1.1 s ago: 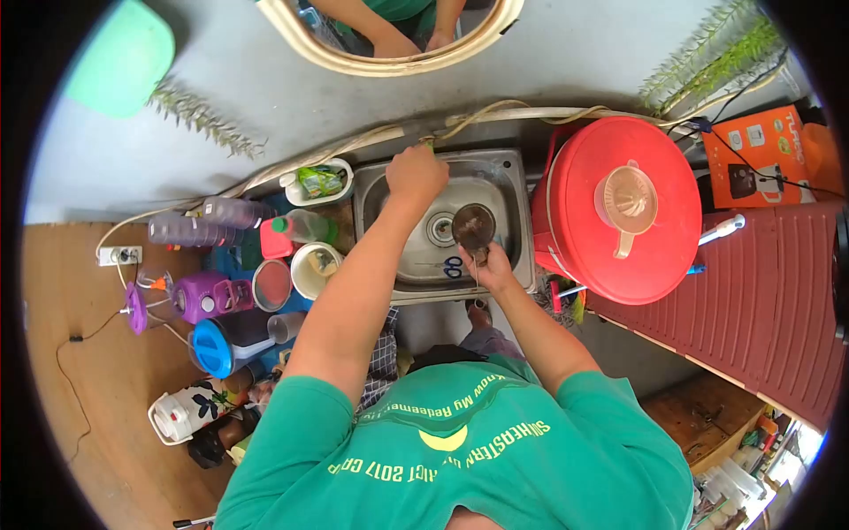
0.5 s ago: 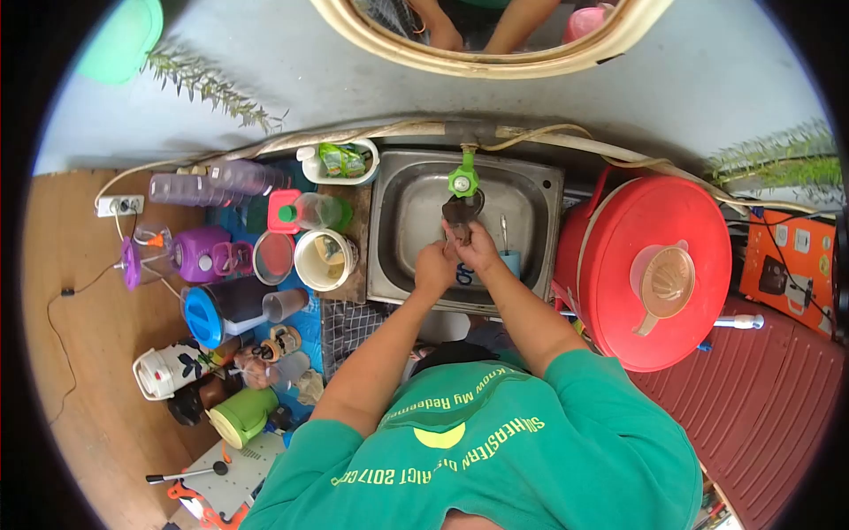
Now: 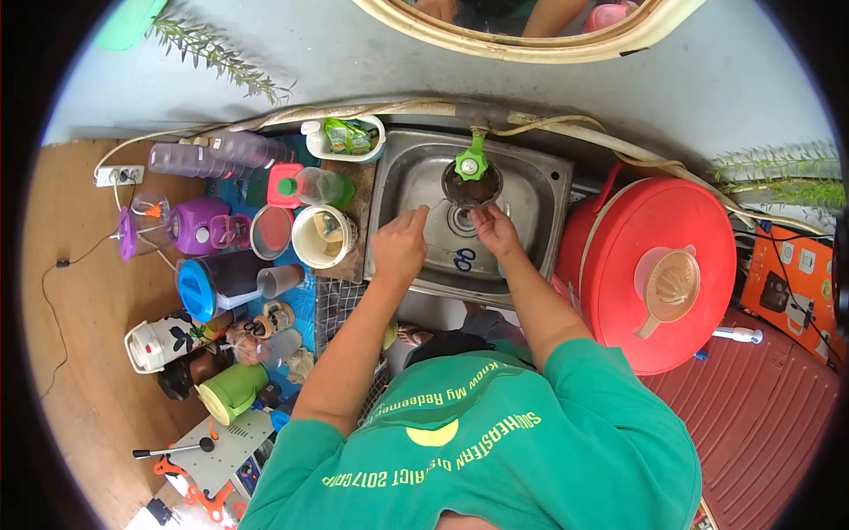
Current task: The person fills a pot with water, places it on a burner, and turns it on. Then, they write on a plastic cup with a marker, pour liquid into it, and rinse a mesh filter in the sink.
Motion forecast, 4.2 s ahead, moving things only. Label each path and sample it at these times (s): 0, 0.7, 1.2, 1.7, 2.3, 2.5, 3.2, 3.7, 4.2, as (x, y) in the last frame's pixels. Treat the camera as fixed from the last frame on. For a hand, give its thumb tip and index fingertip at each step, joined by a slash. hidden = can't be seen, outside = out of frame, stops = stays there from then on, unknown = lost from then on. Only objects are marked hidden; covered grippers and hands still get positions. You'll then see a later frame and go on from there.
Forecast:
brown mesh filter with wire handle: (471, 187) (471, 193) (467, 194) (470, 193) (471, 195) (478, 193) (483, 199) (460, 206) (445, 207)
left hand: (416, 227)/(424, 210) (423, 236)/(429, 217) (443, 234)/(455, 233) (440, 240)/(454, 238) (439, 218)/(450, 219) (446, 208)/(454, 212) (452, 187)/(460, 190) (417, 190)/(423, 189) (398, 209)/(405, 210)
right hand: (490, 200)/(486, 196) (477, 197)/(471, 186) (488, 194)/(495, 181) (482, 181)/(463, 180) (502, 203)/(492, 207) (508, 211)/(499, 217) (496, 231)/(492, 231) (491, 233)/(486, 232) (481, 224)/(477, 222)

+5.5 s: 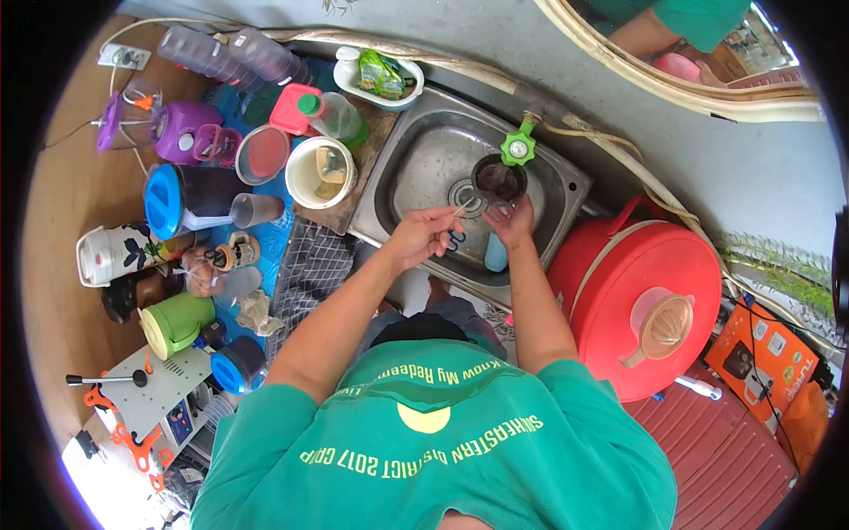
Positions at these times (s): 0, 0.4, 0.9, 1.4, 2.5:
left hand: (450, 216)/(462, 213) (459, 192)/(459, 184) (491, 149)/(486, 158) (520, 164)/(522, 156) (336, 189)/(336, 184)
right hand: (521, 190)/(505, 186) (499, 172)/(487, 170) (517, 171)/(496, 159) (507, 166)/(490, 160) (434, 142)/(459, 144)

